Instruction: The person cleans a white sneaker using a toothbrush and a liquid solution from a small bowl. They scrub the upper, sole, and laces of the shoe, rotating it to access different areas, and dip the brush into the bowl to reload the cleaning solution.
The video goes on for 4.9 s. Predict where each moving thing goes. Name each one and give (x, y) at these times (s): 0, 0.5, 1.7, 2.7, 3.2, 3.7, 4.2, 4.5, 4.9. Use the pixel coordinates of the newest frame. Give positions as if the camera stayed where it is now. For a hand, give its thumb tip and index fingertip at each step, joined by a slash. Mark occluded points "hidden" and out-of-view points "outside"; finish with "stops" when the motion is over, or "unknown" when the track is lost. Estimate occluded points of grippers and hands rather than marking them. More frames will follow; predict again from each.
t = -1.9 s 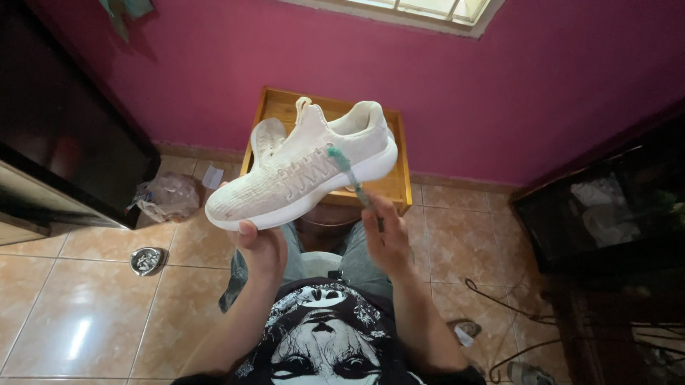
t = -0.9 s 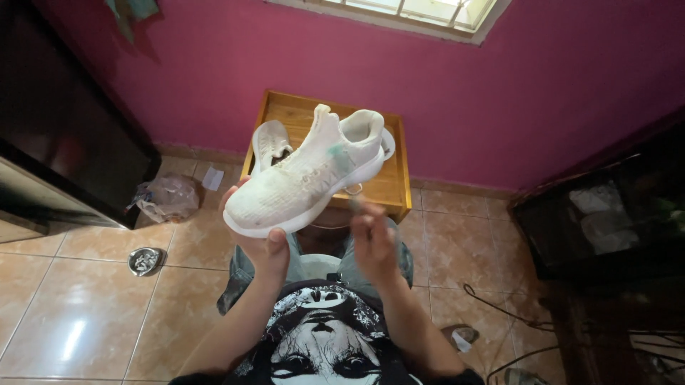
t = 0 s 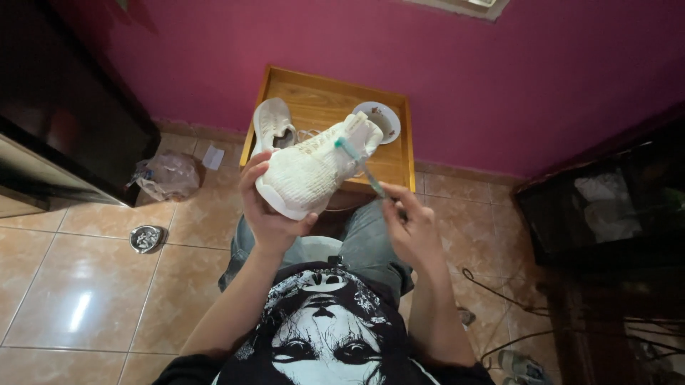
white knit sneaker: (318, 169) (308, 157) (296, 155) (315, 168) (320, 171) (322, 171) stops
teal toothbrush: (367, 173) (335, 188) (340, 174) (342, 200) (336, 207) (363, 181) (338, 203) (338, 209) (346, 204)
left hand: (328, 213)/(267, 165) (312, 199)/(249, 157) (266, 210)/(211, 161) (331, 221)/(269, 174) (337, 221)/(277, 172) (337, 219)/(280, 169) (338, 219)/(281, 169) (338, 220)/(287, 170) (339, 220)/(290, 170)
right hand: (386, 202)/(375, 186) (356, 216)/(348, 202) (350, 204)/(341, 202) (368, 226)/(361, 227) (366, 228)/(357, 234) (380, 200)/(373, 208) (364, 227)/(358, 234) (363, 231)/(357, 243) (371, 228)/(366, 238)

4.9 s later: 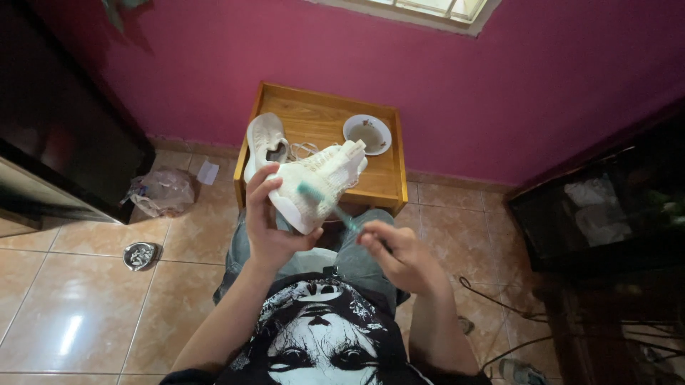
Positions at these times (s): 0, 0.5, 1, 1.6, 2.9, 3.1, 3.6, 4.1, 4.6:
white knit sneaker: (316, 184) (315, 189) (320, 197) (342, 215) (387, 219) (387, 219) (375, 221) (355, 235) (334, 256)
teal toothbrush: (337, 212) (356, 196) (408, 155) (440, 156) (502, 168) (498, 170) (463, 167) (405, 185) (374, 178)
left hand: (330, 227)/(281, 180) (328, 230)/(279, 182) (324, 243)/(278, 185) (343, 267)/(315, 205) (365, 305)/(360, 227) (368, 294)/(362, 230) (364, 259)/(358, 226) (354, 238)/(355, 217) (332, 225)/(322, 227)
right hand: (362, 235)/(357, 244) (375, 219)/(369, 220) (408, 187)/(400, 198) (399, 185)/(414, 193) (437, 186)/(457, 197) (434, 189)/(457, 198) (405, 202)/(428, 202) (367, 237)/(388, 227) (348, 225)/(367, 217)

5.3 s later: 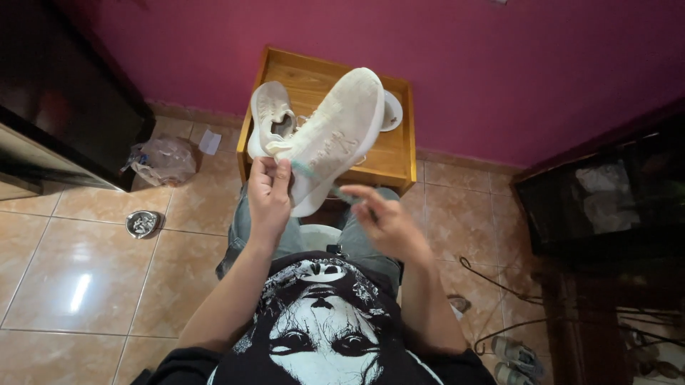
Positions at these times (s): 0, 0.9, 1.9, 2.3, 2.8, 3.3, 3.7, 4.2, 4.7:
white knit sneaker: (332, 137) (340, 145) (341, 144) (336, 147) (331, 152) (329, 153) (329, 146) (324, 135) (324, 132)
teal toothbrush: (326, 186) (340, 178) (341, 182) (390, 159) (400, 153) (409, 152) (375, 168) (367, 167) (377, 148)
left hand: (285, 160)/(288, 170) (298, 167)/(301, 171) (293, 168)/(292, 166) (294, 168)/(290, 167) (283, 164)/(276, 164) (276, 160)/(272, 161) (278, 161)/(274, 162) (265, 156)/(261, 159) (268, 157)/(265, 159)
right hand: (356, 210)/(342, 189) (355, 196)/(347, 177) (380, 207)/(363, 189) (407, 188)/(401, 167) (424, 182)/(413, 161) (431, 184)/(425, 161) (399, 192)/(386, 173) (391, 188)/(378, 170) (400, 183)/(391, 160)

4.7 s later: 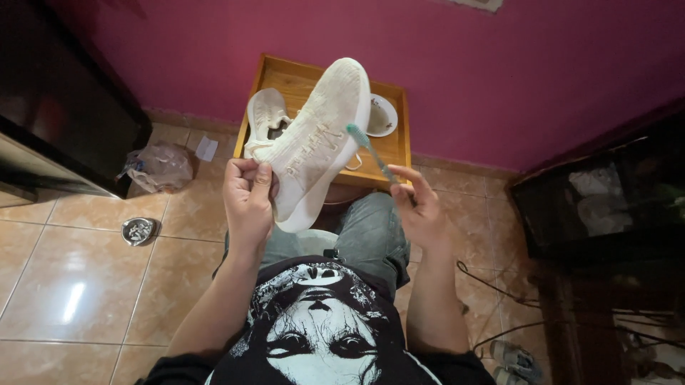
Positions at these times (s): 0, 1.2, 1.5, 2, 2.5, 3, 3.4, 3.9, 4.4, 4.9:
white knit sneaker: (321, 139) (330, 139) (330, 139) (330, 140) (331, 143) (339, 151) (340, 153) (331, 155) (327, 153) (326, 141)
teal toothbrush: (374, 154) (359, 162) (364, 155) (336, 190) (356, 160) (348, 170) (381, 153) (401, 146) (375, 172) (327, 187)
left hand: (265, 163)/(263, 166) (281, 169)/(276, 172) (280, 169)/(275, 172) (285, 169)/(278, 170) (286, 171)/(280, 171) (294, 176)/(288, 175) (297, 179)/(290, 177) (292, 176)/(287, 175) (282, 169)/(276, 170) (276, 166)/(270, 170)
right hand: (396, 188)/(387, 166) (377, 190)/(367, 175) (385, 188)/(376, 167) (366, 210)/(351, 194) (376, 192)/(365, 171) (372, 193)/(362, 178) (395, 183)/(387, 162) (422, 187)/(415, 161) (398, 194)/(388, 177) (356, 207)/(344, 190)

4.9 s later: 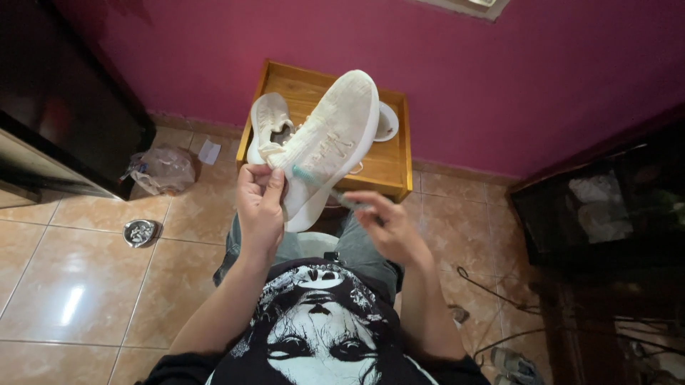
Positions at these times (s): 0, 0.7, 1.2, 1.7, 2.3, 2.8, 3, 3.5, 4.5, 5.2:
white knit sneaker: (327, 144) (325, 144) (327, 150) (328, 148) (321, 141) (319, 142) (311, 143) (309, 138) (281, 129) (291, 136)
teal toothbrush: (327, 190) (325, 191) (331, 192) (356, 163) (321, 205) (357, 133) (348, 112) (325, 100) (321, 108) (303, 171)
left hand: (278, 169)/(272, 173) (279, 169)/(272, 173) (285, 172)/(278, 174) (283, 171)/(278, 173) (277, 169)/(270, 172) (289, 172)/(284, 164) (300, 181)/(289, 166) (342, 203)/(294, 165) (273, 170)/(256, 154) (254, 166)/(254, 152)
right hand: (356, 210)/(345, 193) (355, 213)/(343, 194) (358, 214)/(347, 197) (375, 190)/(368, 170) (349, 219)/(334, 202) (342, 179)/(368, 145) (330, 161)/(360, 125) (311, 153)/(337, 113) (311, 153)/(340, 113) (332, 195)/(321, 175)

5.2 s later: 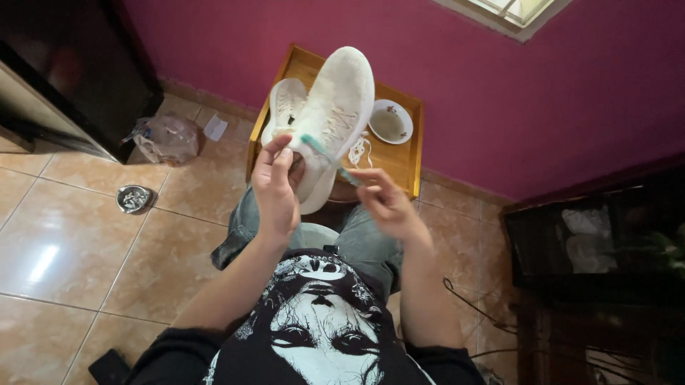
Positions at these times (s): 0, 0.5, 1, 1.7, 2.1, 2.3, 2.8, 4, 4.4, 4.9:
white knit sneaker: (330, 124) (353, 136) (368, 147) (371, 152) (374, 157) (370, 157) (373, 163) (372, 164) (371, 167) (374, 178)
teal toothbrush: (332, 161) (344, 189) (354, 185) (364, 174) (356, 184) (360, 186) (364, 185) (371, 180) (373, 183) (361, 180)
left hand: (288, 149)/(290, 135) (291, 153)/(306, 141) (300, 160)/(318, 151) (316, 169)/(321, 157) (316, 169)/(310, 152) (316, 172)/(307, 145) (322, 176)/(318, 148) (325, 178)/(322, 147) (330, 178)/(326, 147) (341, 187)/(334, 149)
right hand: (357, 189)/(350, 168) (369, 212)/(361, 194) (378, 209)/(370, 188) (386, 204)/(378, 189) (388, 212)/(378, 195) (394, 214)/(384, 197) (399, 215)/(387, 199) (410, 214)/(398, 196) (406, 217)/(397, 204) (376, 224)/(371, 199)

